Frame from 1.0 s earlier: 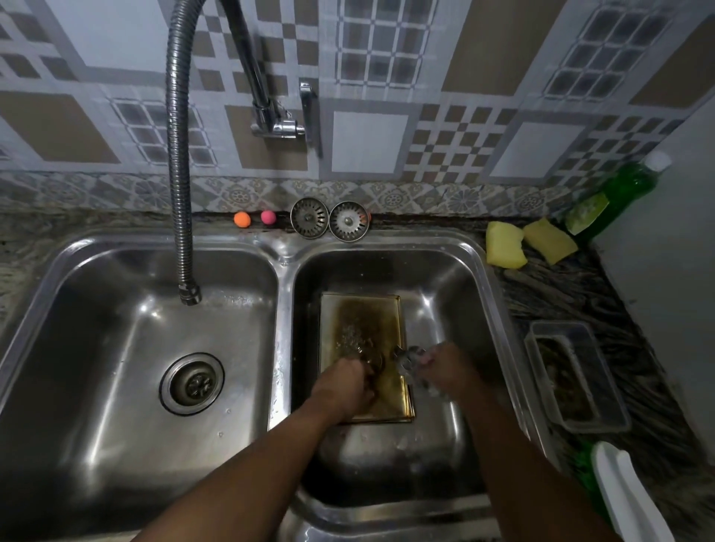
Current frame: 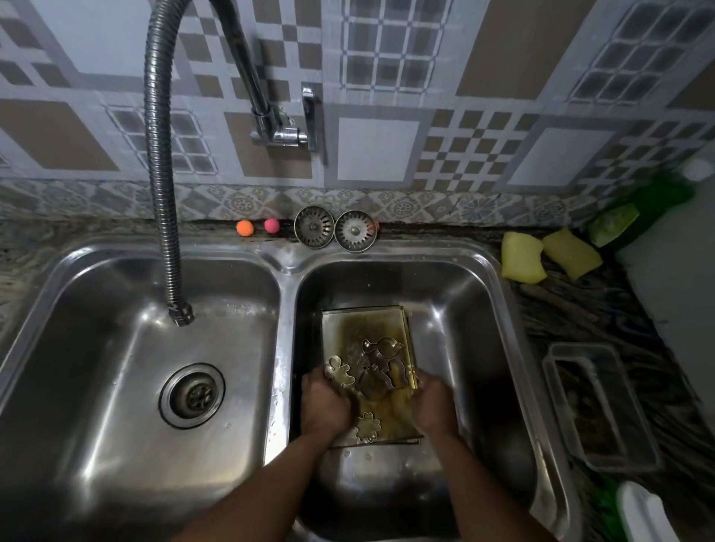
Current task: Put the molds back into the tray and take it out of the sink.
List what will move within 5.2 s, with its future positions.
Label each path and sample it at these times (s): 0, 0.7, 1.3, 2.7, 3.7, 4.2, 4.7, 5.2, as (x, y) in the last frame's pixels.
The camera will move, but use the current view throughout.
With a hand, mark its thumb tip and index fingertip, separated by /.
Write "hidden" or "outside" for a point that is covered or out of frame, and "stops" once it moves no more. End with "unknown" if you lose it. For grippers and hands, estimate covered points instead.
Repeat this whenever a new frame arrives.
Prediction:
stack of metal baking trays: (369, 374) (390, 356) (412, 339) hidden hidden hidden (421, 355) (194, 457)
bunch of metal cookie molds: (369, 374) (389, 361) (407, 345) outside hidden hidden (427, 342) (202, 432)
left hand: (343, 393)/(329, 371) (398, 398)/(352, 322) (408, 401)/(397, 322) outside unknown
right hand: (423, 395)/(412, 368) (387, 396)/(430, 340) (397, 373)/(455, 304) unknown

